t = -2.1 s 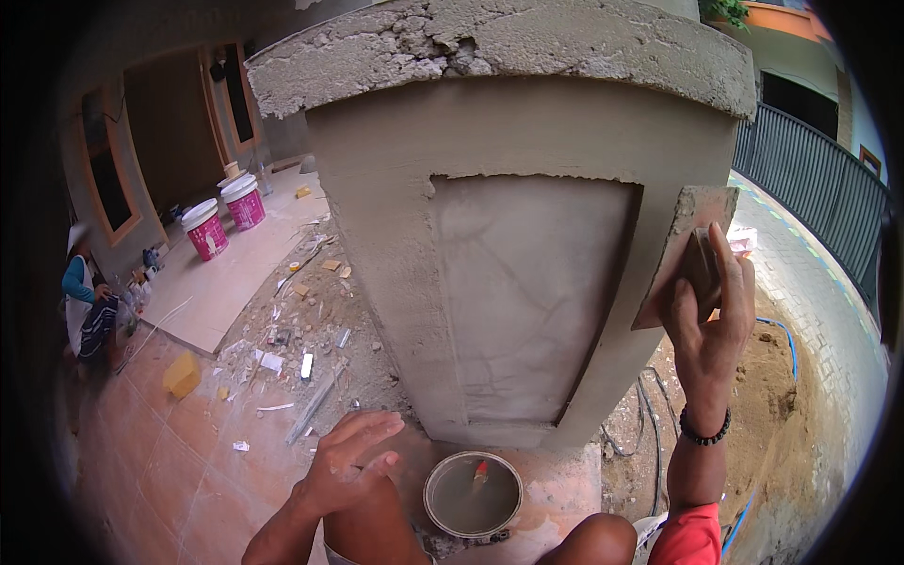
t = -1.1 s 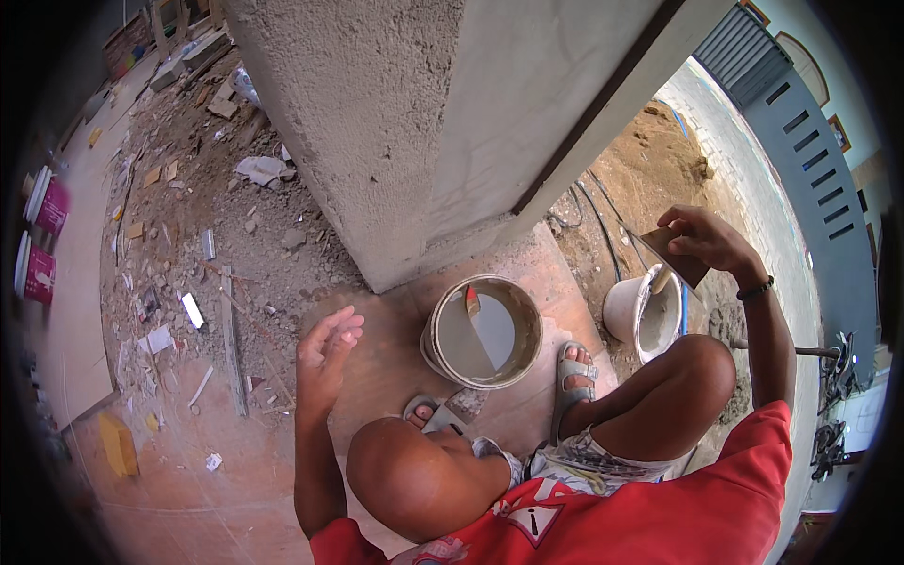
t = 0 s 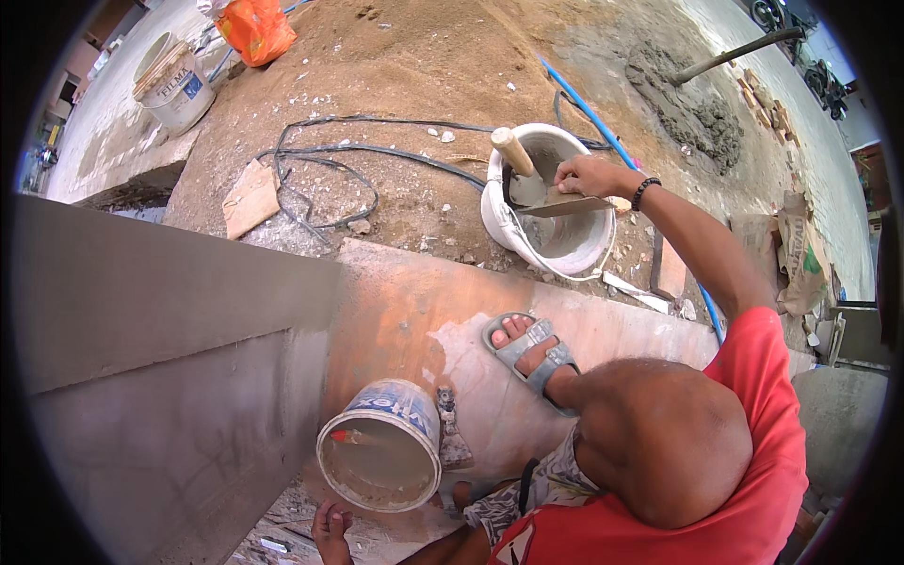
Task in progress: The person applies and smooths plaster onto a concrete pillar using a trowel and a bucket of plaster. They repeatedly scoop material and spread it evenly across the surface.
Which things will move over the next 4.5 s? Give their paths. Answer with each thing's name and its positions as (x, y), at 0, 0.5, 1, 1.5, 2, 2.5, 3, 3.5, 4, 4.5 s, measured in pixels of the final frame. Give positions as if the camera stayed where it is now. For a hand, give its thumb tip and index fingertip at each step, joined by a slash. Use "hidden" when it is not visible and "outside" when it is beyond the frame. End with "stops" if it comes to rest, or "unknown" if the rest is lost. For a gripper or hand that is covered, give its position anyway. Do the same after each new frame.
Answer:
flat rectangular plastering trowel: (568, 206) (558, 217) (578, 220) (543, 174) hidden hidden hidden hidden hidden hidden
left hand: (334, 510)/(323, 494) (344, 497)/(341, 485) (354, 499)/(350, 488) (356, 477)/(346, 463) (381, 501)/(368, 490) (382, 499)/(375, 489) (378, 507)/(373, 494) (377, 509)/(371, 493) (374, 499)/(370, 487) (358, 499)/(350, 486)
right hand: (561, 189)/(560, 185) (555, 211)/(555, 209) (570, 200)/(564, 206) (524, 157)/(504, 152) unknown

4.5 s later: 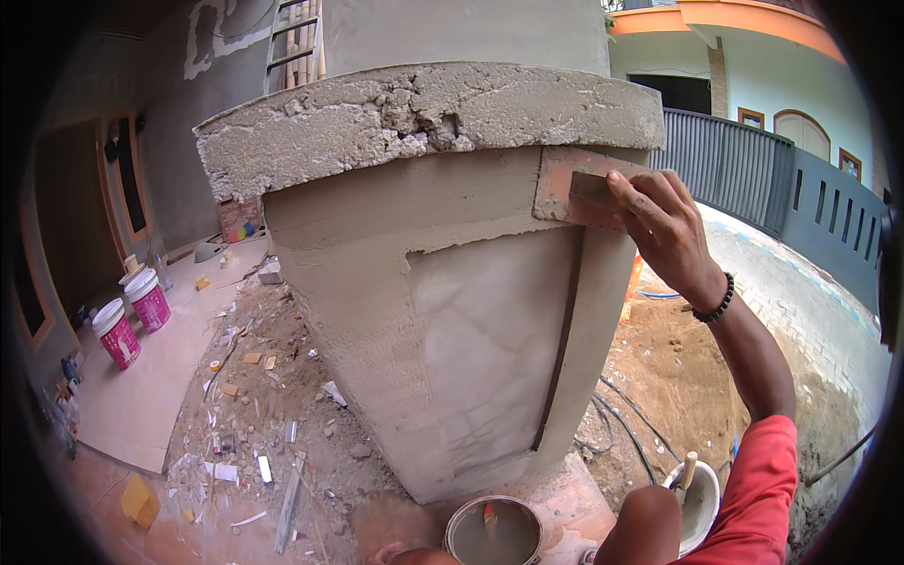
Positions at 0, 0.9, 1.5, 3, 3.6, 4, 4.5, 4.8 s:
flat rectangular plastering trowel: (590, 188) (510, 203) (608, 252) (565, 260) (569, 254) (598, 238) (559, 256) (424, 331)
right hand: (621, 214)/(608, 172) (562, 227)/(514, 176) (642, 274)/(623, 234) (574, 285)/(578, 217) (582, 273)/(583, 211) (602, 241)/(612, 190) (568, 255)/(583, 204) (447, 331)/(462, 266)

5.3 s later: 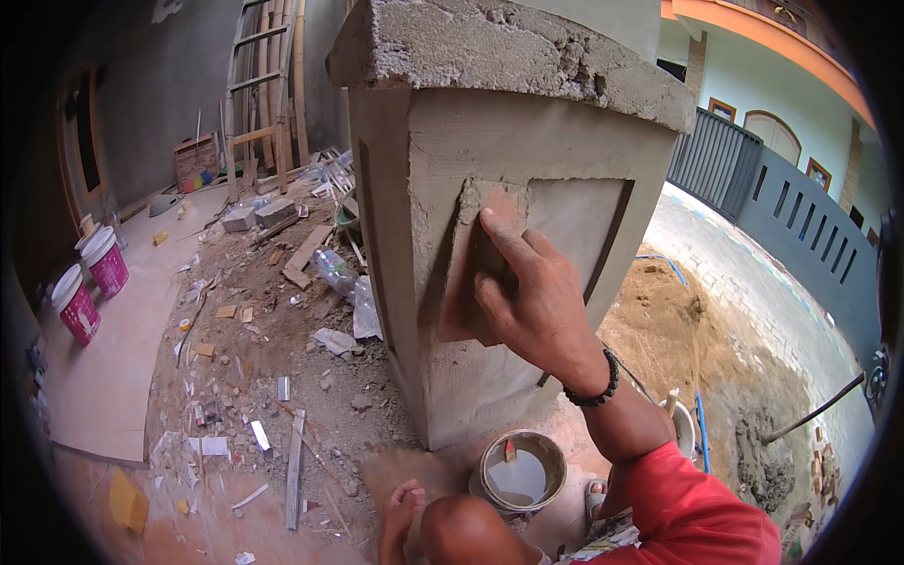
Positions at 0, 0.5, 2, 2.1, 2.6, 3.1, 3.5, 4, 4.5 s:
flat rectangular plastering trowel: (483, 263) (490, 315) (487, 309) (497, 259) (472, 223) (509, 180) (512, 210) (541, 225) (536, 203)
left hand: (414, 494)/(414, 485) (418, 491)/(418, 481) (429, 491)/(429, 481) (431, 492)/(430, 483) (430, 498)/(430, 490) (435, 493)/(436, 485) stops
right hand: (504, 279)/(501, 218) (505, 319)/(491, 253) (506, 318)/(484, 256) (511, 278)/(499, 205) (485, 240)/(471, 164) (523, 208)/(515, 135) (527, 240)/(510, 162) (552, 244)/(548, 175) (551, 218)/(539, 148)

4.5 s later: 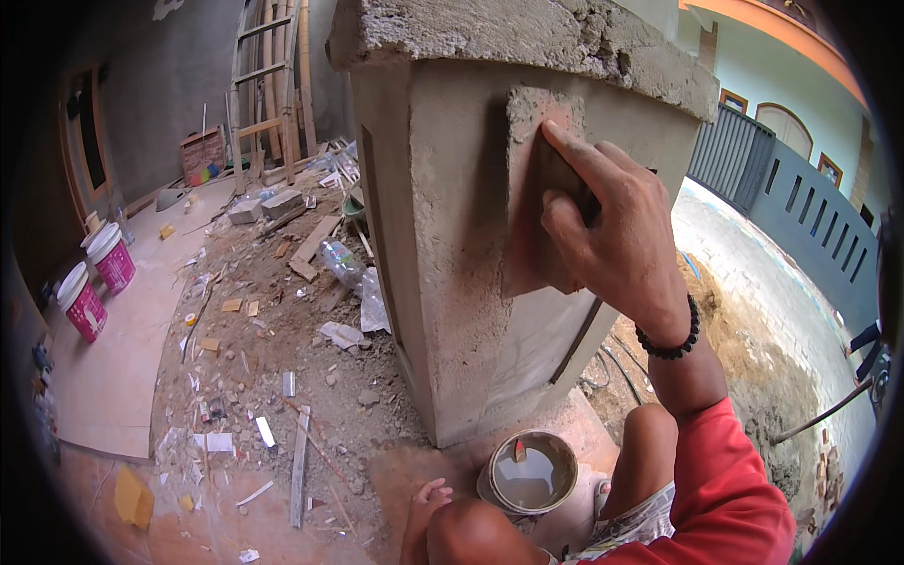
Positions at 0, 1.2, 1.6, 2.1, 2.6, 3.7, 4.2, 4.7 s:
flat rectangular plastering trowel: (547, 194) (529, 127) (666, 146) (620, 373) (506, 486) (646, 201) (638, 168) (616, 141)
right hand: (564, 210)/(550, 132) (559, 168)/(540, 122) (686, 162)/(656, 133) (635, 375)/(604, 360) (498, 487)/(491, 483) (653, 239)/(636, 191) (650, 192)/(622, 155) (627, 173)/(602, 133)

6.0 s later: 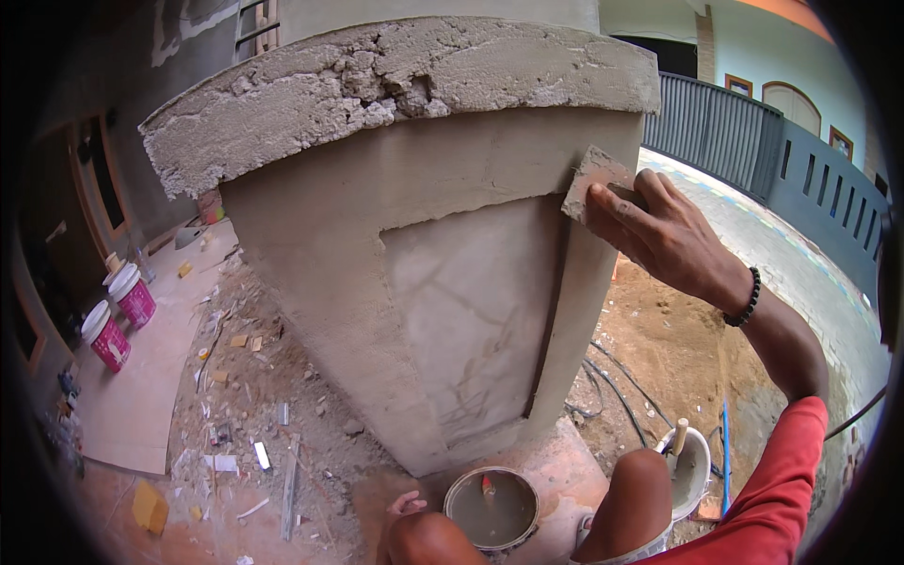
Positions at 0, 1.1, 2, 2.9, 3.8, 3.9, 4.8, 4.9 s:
flat rectangular plastering trowel: (607, 201) (576, 187) (596, 180) (610, 182) (607, 253) (604, 202) (593, 277) (571, 341)
right hand: (616, 224)/(591, 186) (586, 210)/(576, 144) (613, 201)/(602, 140) (624, 193)/(621, 138) (616, 261)/(609, 205) (615, 210)/(609, 153) (594, 292)/(597, 240) (578, 353)/(578, 309)

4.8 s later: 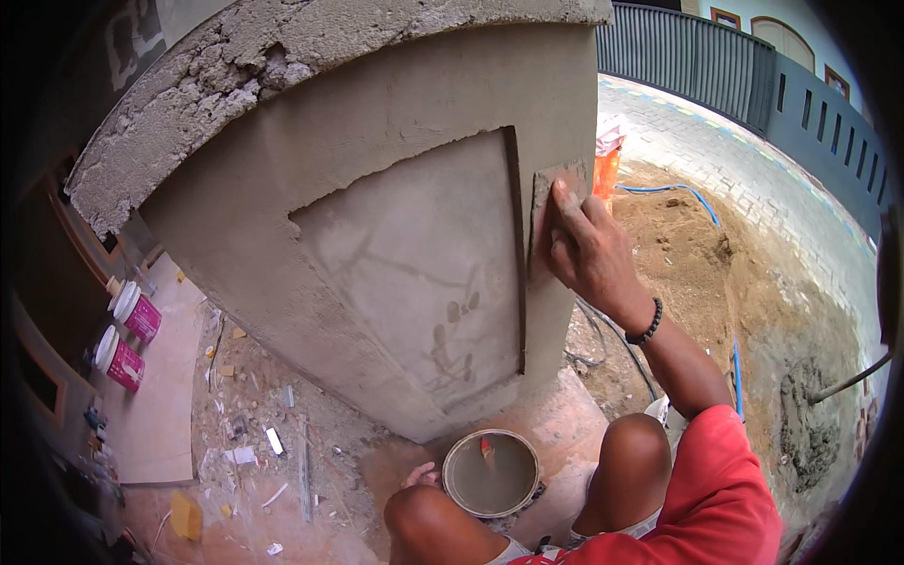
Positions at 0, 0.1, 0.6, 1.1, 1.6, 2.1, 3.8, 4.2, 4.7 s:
flat rectangular plastering trowel: (559, 222) (547, 293) (555, 218) (562, 215) (550, 214) (543, 216) (480, 159) (263, 319) (271, 244)
right hand: (564, 238)/(559, 179) (557, 306)/(550, 258) (562, 232)/(559, 176) (566, 229)/(573, 177) (553, 239)/(563, 185) (553, 251)/(558, 196) (482, 156)/(493, 93) (281, 313)/(270, 245) (291, 274)/(253, 213)

